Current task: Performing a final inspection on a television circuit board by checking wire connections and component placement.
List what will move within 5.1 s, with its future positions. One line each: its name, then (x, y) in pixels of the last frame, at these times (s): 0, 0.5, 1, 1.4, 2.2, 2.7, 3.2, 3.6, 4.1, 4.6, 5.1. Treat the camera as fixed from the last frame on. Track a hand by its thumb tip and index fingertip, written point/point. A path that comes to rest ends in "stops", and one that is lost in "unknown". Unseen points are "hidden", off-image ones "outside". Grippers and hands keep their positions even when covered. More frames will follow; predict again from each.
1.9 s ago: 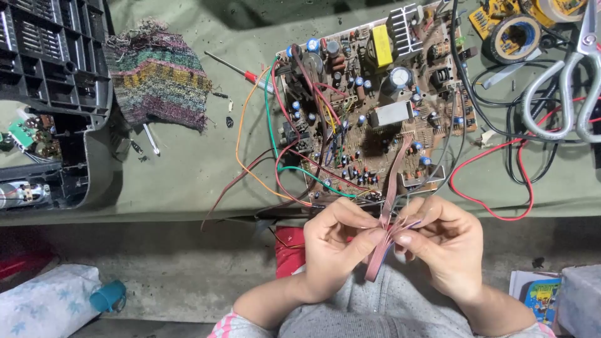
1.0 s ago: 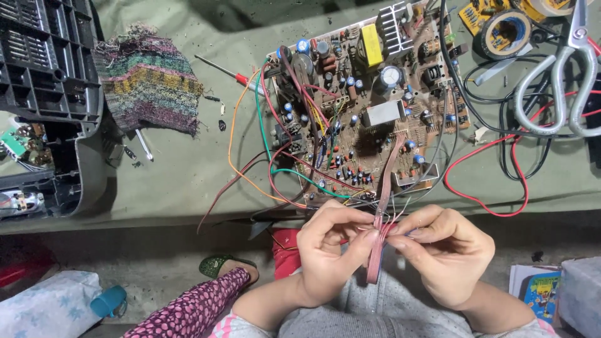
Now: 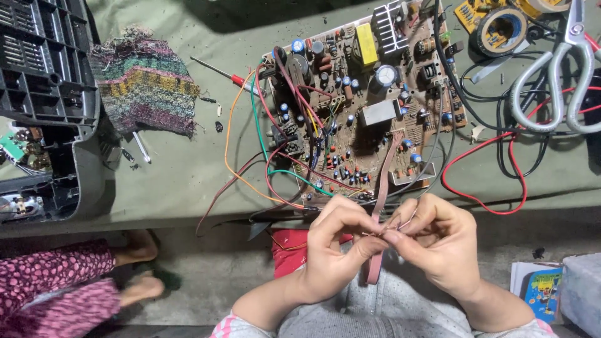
pink ribbon cable: (377, 255) (381, 258) (378, 259) (372, 254) (376, 255) (476, 265) (464, 193) (433, 184) (437, 201) (429, 219) (432, 238)
left hand: (385, 241)/(376, 228) (367, 247)/(372, 252) (379, 234)/(378, 238) (371, 236)/(372, 233) (378, 238)/(362, 231) (527, 227)/(504, 218) (500, 103)/(487, 102) (471, 97)/(456, 102) (487, 135)/(469, 140) (432, 176)/(417, 185) (464, 185)/(436, 161)
right hand: (385, 237)/(415, 238) (386, 236)/(408, 232) (390, 243)/(417, 244) (385, 240)/(399, 234) (399, 238)/(427, 227) (536, 184)/outside (515, 63)/(560, 3) (455, 110)/(520, 16) (463, 119)/(564, 23) (459, 138)/(500, 134) (493, 163)/(491, 151)

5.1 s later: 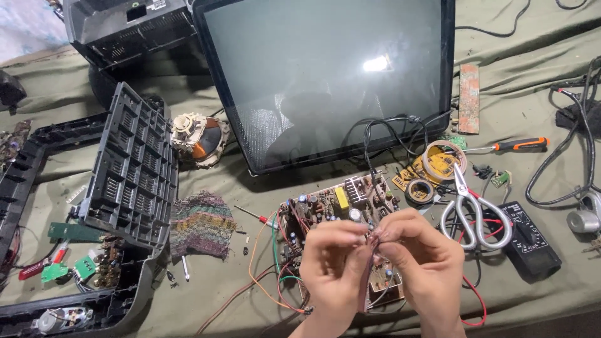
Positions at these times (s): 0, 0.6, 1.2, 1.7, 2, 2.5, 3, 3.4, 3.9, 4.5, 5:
pink ribbon cable: (364, 282) (365, 290) (361, 281) (375, 283) (374, 283) (364, 295) (372, 294) (379, 298) (385, 308) outside (448, 333)
left hand: (364, 248)/(354, 240) (350, 233)/(341, 219) (375, 246)/(347, 220) (377, 246)/(380, 236) (373, 249)/(374, 239) (369, 259)/(362, 243) (363, 254)/(354, 253) (368, 255)/(366, 252) (381, 262)/(382, 231) (342, 324)/(351, 328) (283, 306)/(301, 292)
right hand: (384, 244)/(384, 240) (383, 242)/(377, 254) (385, 250)/(388, 248) (392, 240)/(396, 233) (385, 237)/(387, 234) (374, 246)/(374, 240) (375, 271)/(365, 267) (386, 249)/(372, 251) (375, 258)/(365, 249) (375, 337)/(360, 332) outside

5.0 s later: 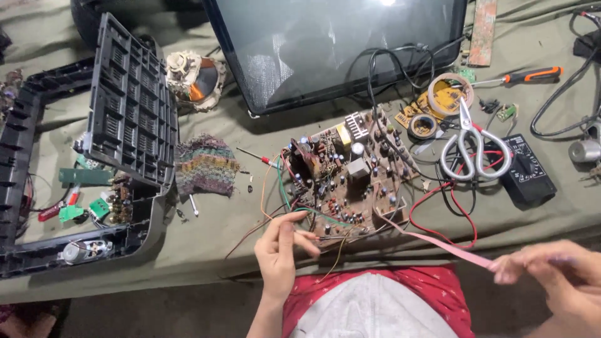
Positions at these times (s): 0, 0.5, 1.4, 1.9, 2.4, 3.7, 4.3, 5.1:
pink ribbon cable: (441, 245) (405, 273) (395, 235) (416, 228) (365, 229) (393, 225) (403, 216) (411, 192)
left hand: (288, 224)/(304, 214) (389, 248)/(385, 222) (371, 220)/(370, 212) (344, 222)/(340, 212) (261, 203)/(264, 198) (316, 190)/(313, 179) (384, 165)/(378, 137) (398, 152)/(404, 146)
right hand: (536, 262)/(516, 266) (467, 315)/(466, 309) (457, 239)/(441, 258) (430, 177)/(424, 192) (359, 201)/(354, 208) (398, 183)/(386, 185) (411, 168)/(398, 183) (397, 167)/(390, 199)

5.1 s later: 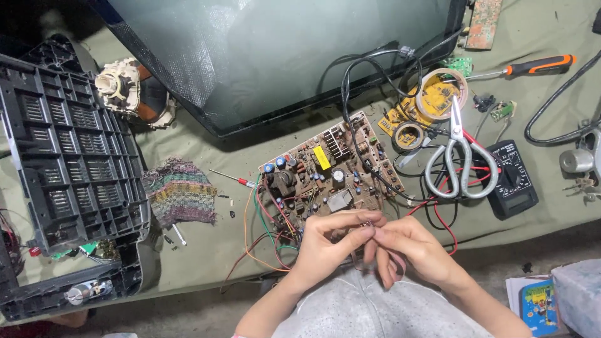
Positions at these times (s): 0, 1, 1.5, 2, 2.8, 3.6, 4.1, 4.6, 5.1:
pink ribbon cable: (385, 272) (356, 236) (363, 279) (362, 281) (393, 270) (406, 254) (409, 256) (409, 264) (389, 265)
left hand: (373, 230)/(379, 218) (344, 209)/(351, 200) (358, 236)/(366, 216) (357, 231)/(359, 228) (379, 218)/(380, 221) (391, 201)/(395, 199) (395, 207)/(391, 173) (404, 217)/(404, 217) (383, 215)/(377, 202)
right hand: (373, 231)/(366, 264) (359, 242)/(348, 238) (371, 233)/(361, 261) (368, 239)/(357, 254) (392, 225)/(399, 239) (402, 205)/(408, 212) (407, 215)/(411, 220) (411, 225)/(408, 236) (390, 223)/(394, 229)

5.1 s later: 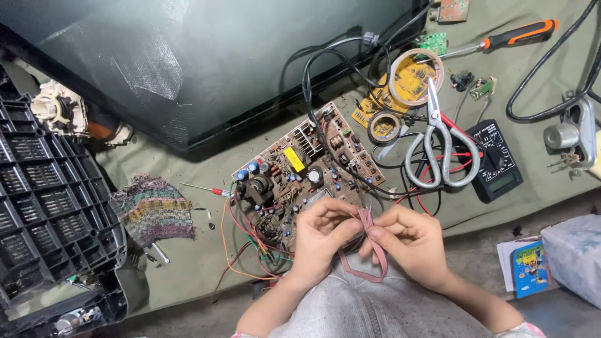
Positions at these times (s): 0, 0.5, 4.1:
pink ribbon cable: (372, 277) (374, 279) (421, 212)
left hand: (361, 224)/(354, 210) (348, 227)/(349, 222) (201, 194)/(200, 194)
right hand: (370, 231)/(375, 236) (354, 237)/(362, 248) (539, 160)/(531, 161)

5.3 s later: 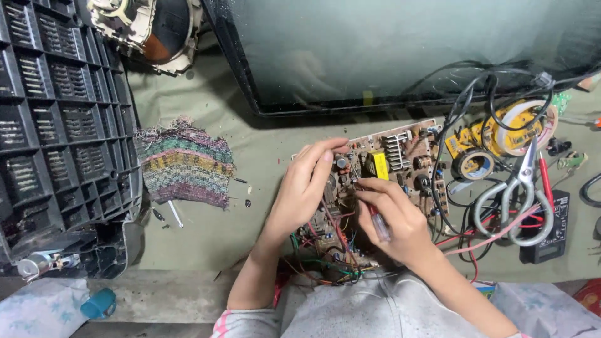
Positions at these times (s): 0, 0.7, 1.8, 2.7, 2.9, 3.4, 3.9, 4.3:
small red tester screwdriver: (370, 207) (353, 172) (354, 175) hidden hidden (436, 225) (394, 223) (377, 227)
left hand: (328, 153)/(346, 140) (338, 156)/(346, 137) (340, 155)/(348, 136) (343, 157)/(347, 142) (343, 161)/(344, 143) (279, 201)/(283, 185) (335, 239)/(344, 216) (324, 270)/(354, 213)
right hand: (361, 202)/(354, 195) (362, 203)/(353, 185) (365, 204)/(362, 202) (362, 204)/(356, 199) (356, 200)/(358, 200) (422, 222)/(411, 210) (384, 221)/(379, 213) (365, 215)/(360, 207)

